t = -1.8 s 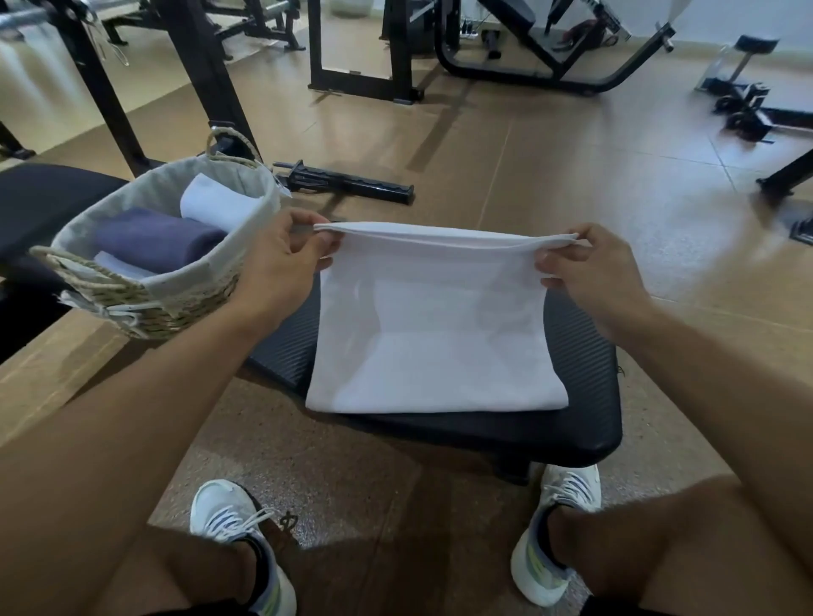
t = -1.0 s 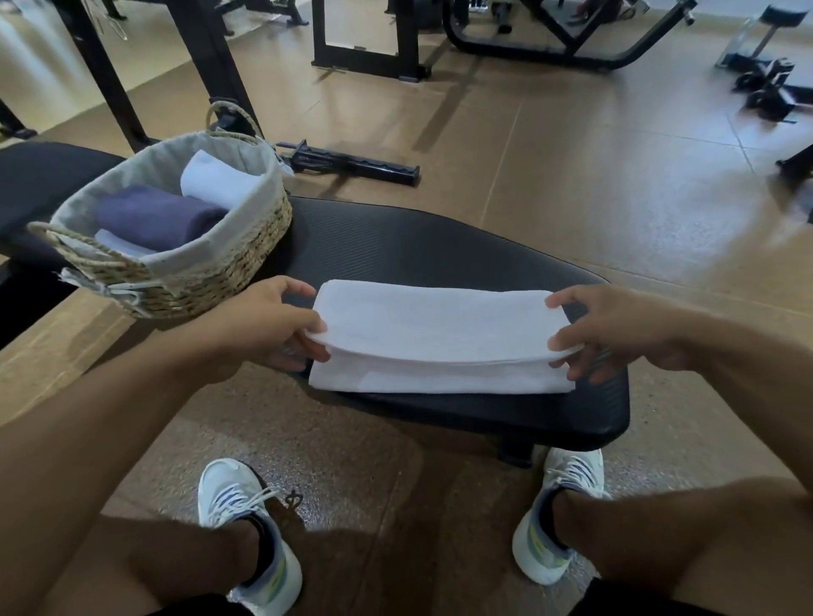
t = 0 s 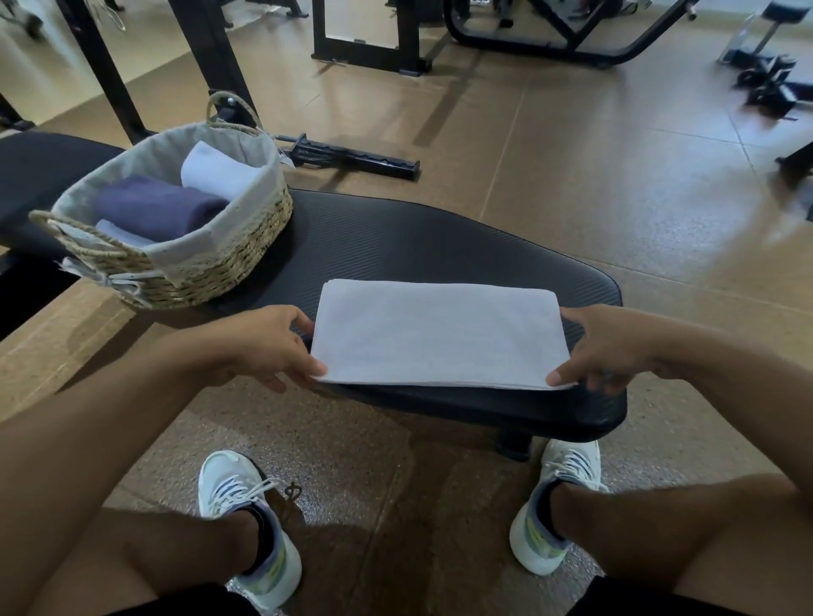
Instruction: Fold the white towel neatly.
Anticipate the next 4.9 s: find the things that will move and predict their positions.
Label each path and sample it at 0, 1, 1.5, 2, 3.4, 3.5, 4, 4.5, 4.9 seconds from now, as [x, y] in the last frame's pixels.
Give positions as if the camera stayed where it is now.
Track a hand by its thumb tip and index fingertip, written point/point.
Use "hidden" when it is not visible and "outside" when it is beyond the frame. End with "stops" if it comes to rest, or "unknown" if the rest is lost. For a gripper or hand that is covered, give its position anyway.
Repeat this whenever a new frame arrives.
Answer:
white towel: [440, 334] [434, 334] [450, 336] [490, 325] [405, 340] [404, 338] [422, 338] [432, 368] [422, 338]
left hand: [324, 373]/[321, 340] [405, 320]/[388, 276] [424, 338]/[386, 276] [454, 355]/[420, 289] [396, 312]/[381, 268] [407, 360]/[381, 288] [408, 348]/[382, 288] [421, 331]/[410, 305] [392, 322]/[392, 299]
right hand: [549, 380]/[539, 317] [439, 325]/[447, 283] [518, 324]/[541, 326] [553, 250]/[552, 255] [400, 318]/[406, 274] [400, 323]/[410, 278] [420, 310]/[443, 263] [455, 348]/[452, 315] [461, 336]/[453, 300]

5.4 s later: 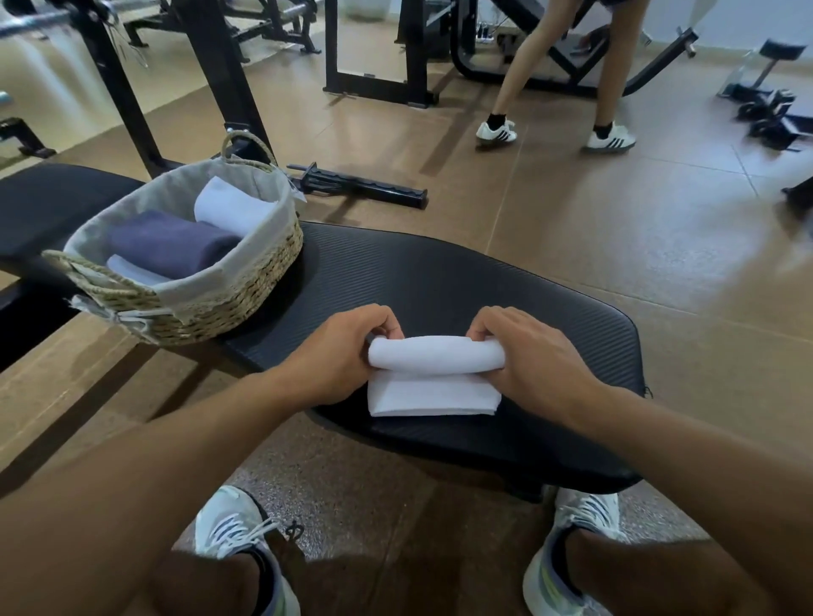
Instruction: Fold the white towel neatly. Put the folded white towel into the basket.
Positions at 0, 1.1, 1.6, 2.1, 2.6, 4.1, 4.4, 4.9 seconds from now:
white towel: [434, 372] [430, 373] [433, 365] [438, 371] [398, 347] [205, 199] stops
left hand: [374, 358]/[393, 348] [416, 415]/[411, 354] [422, 391]/[391, 362] [443, 335]/[429, 315] [367, 283]/[368, 308] [238, 292]/[179, 229] [238, 294]/[178, 230] [237, 289]/[186, 226]
right hand: [475, 364]/[475, 345] [444, 409]/[442, 350] [456, 397]/[456, 349] [440, 342]/[444, 290] [400, 336]/[397, 302] [199, 169]/[204, 162] [227, 195]/[216, 182] [215, 169]/[215, 158]

